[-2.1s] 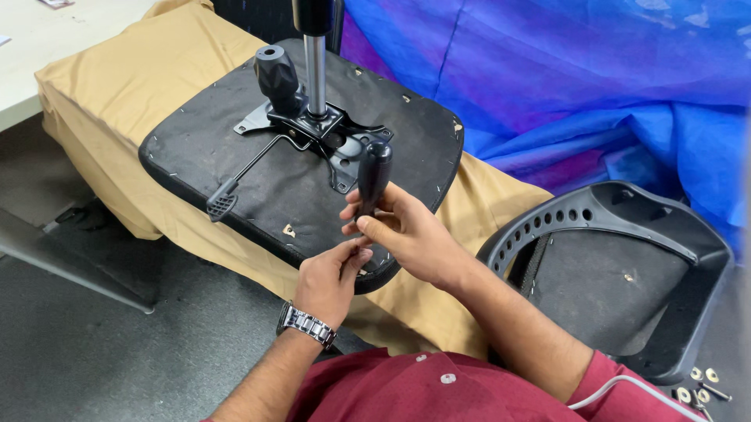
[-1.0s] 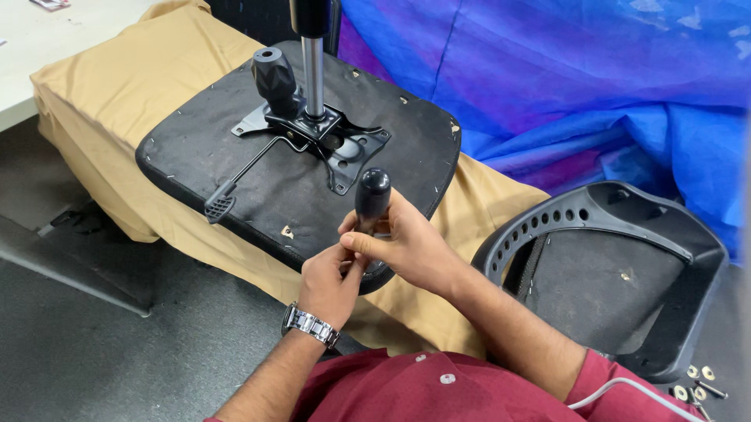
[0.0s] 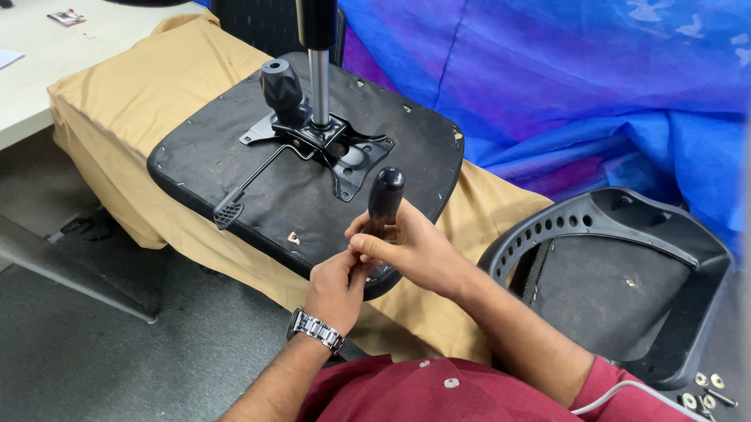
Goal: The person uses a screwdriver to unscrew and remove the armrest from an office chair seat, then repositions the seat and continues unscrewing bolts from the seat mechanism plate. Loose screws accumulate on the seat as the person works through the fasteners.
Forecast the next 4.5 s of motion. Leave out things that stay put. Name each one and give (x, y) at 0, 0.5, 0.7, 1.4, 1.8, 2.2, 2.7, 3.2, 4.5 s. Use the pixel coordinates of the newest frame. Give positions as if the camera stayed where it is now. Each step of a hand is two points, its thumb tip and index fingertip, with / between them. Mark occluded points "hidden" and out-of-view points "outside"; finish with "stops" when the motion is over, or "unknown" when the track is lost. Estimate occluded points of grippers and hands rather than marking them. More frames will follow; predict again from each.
black-handled screwdriver: (379, 213) (377, 212) (371, 207) (371, 208) (375, 214) (365, 220) (369, 215) (374, 223) (371, 212)

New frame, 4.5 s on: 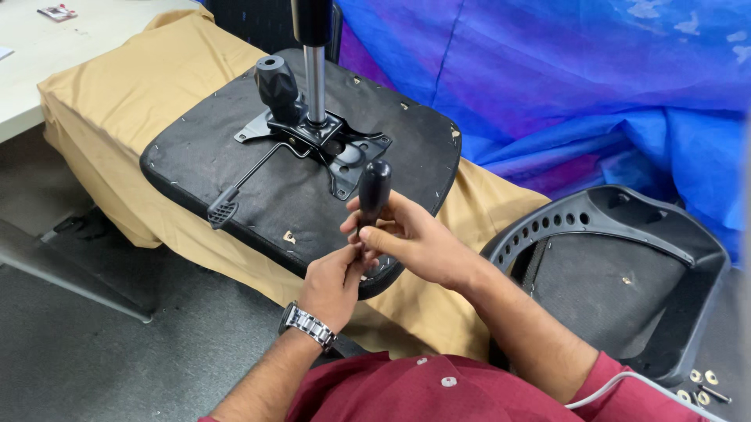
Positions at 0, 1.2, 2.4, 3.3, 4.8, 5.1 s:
right hand: (360, 236)/(350, 213) (359, 230)/(368, 215) (361, 235)/(353, 219) (356, 243)/(360, 220) (354, 249)/(359, 229) (356, 243)/(368, 221)

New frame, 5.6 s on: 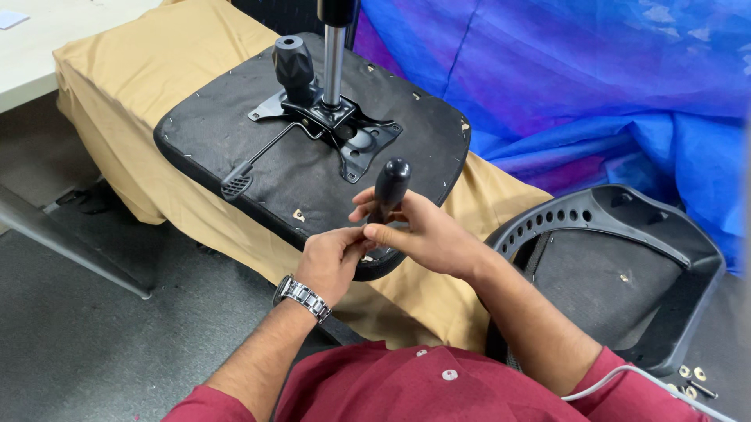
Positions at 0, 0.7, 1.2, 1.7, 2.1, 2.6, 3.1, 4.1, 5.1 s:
left hand: (371, 239)/(372, 233) (368, 246)/(368, 240) (368, 243)/(371, 238) (370, 238)/(375, 232) (376, 243)/(374, 235) (369, 243)/(375, 235) (372, 249)/(370, 237) (365, 248)/(372, 244) (358, 252)/(371, 249)
right hand: (370, 232)/(363, 207) (363, 233)/(374, 211) (369, 227)/(360, 205) (370, 226)/(357, 195) (363, 235)/(380, 218) (369, 232)/(361, 219) (357, 233)/(375, 218) (361, 232)/(375, 216) (353, 225)/(385, 218)

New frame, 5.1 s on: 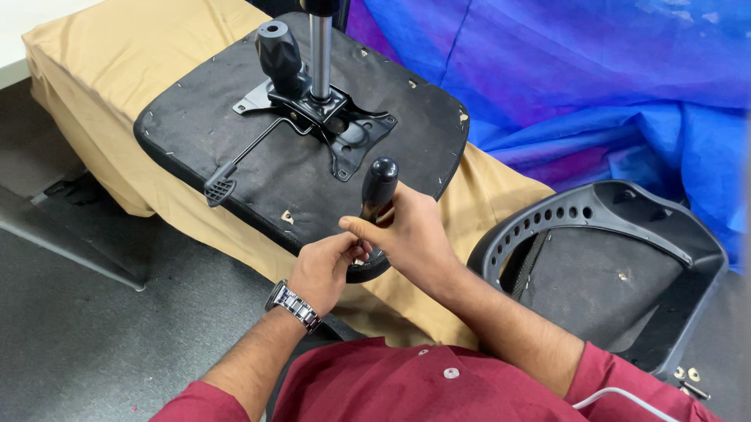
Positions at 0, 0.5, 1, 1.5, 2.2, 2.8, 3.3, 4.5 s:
black-handled screwdriver: (374, 202) (382, 196) (374, 200) (374, 199) (360, 208) (366, 205) (362, 205) (350, 195)
left hand: (351, 249)/(364, 246) (362, 243)/(366, 231) (362, 240)/(366, 236) (357, 245)/(366, 241) (354, 246)/(361, 239) stops
right hand: (344, 222)/(377, 215) (353, 219)/(362, 197) (357, 225)/(351, 198) (354, 228)/(363, 211) (344, 235)/(347, 217) (346, 233)/(343, 212) (350, 233)/(361, 209) (348, 230)/(345, 209)

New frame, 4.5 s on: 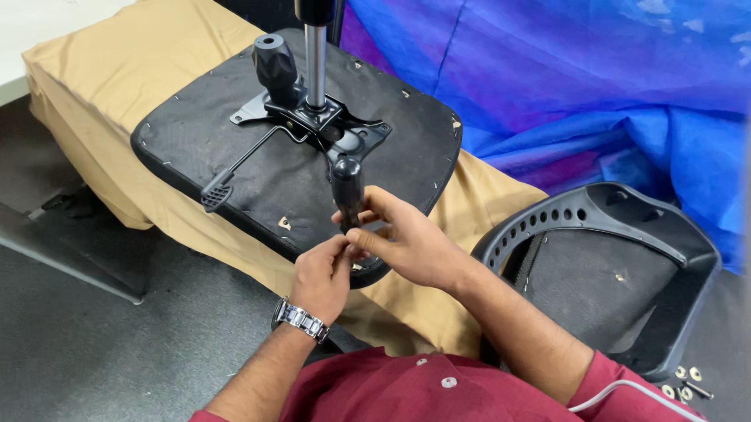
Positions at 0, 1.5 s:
black-handled screwdriver: (350, 204) (377, 214)
right hand: (348, 239)/(345, 218) (346, 236)/(370, 226)

